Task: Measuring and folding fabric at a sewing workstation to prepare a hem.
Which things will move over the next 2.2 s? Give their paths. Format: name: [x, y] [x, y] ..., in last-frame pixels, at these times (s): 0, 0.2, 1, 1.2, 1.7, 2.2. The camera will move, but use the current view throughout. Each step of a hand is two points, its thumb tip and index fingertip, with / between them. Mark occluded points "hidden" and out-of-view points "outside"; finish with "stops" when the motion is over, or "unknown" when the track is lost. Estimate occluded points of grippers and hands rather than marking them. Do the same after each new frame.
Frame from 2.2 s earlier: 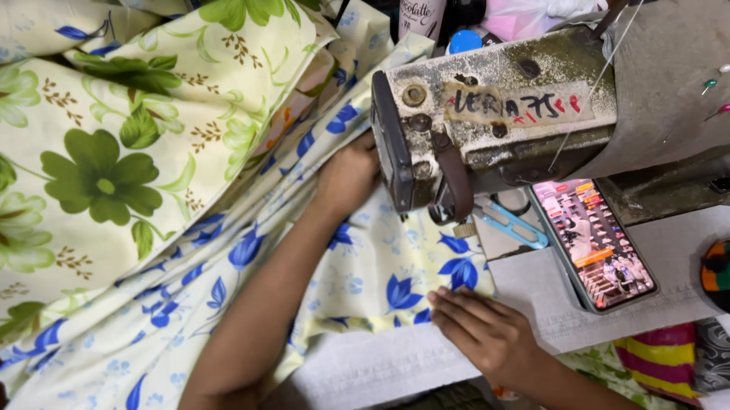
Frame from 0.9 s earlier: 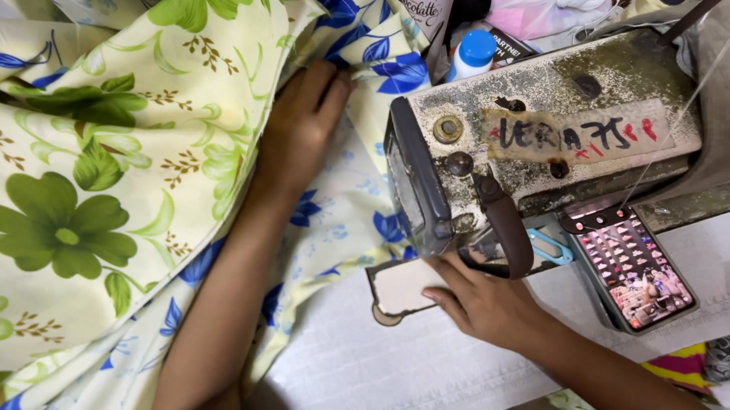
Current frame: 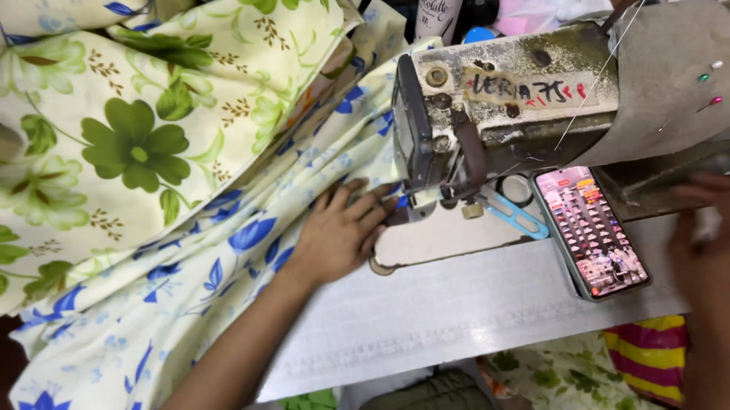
cream fabric with blue flowers: [222, 251] [221, 245] [221, 242] [216, 245] [208, 265] [198, 276]
light blue thread snips: [511, 214] [511, 214] [511, 214] [511, 214] [485, 231] [446, 246]
left hand: [383, 228]/[395, 204] [386, 223]/[390, 207] [386, 220]/[392, 210] [384, 180]/[390, 175] [378, 162]/[369, 160] [358, 186]/[347, 190]
right hand: [646, 213]/[638, 198] [709, 179]/[712, 160] unknown

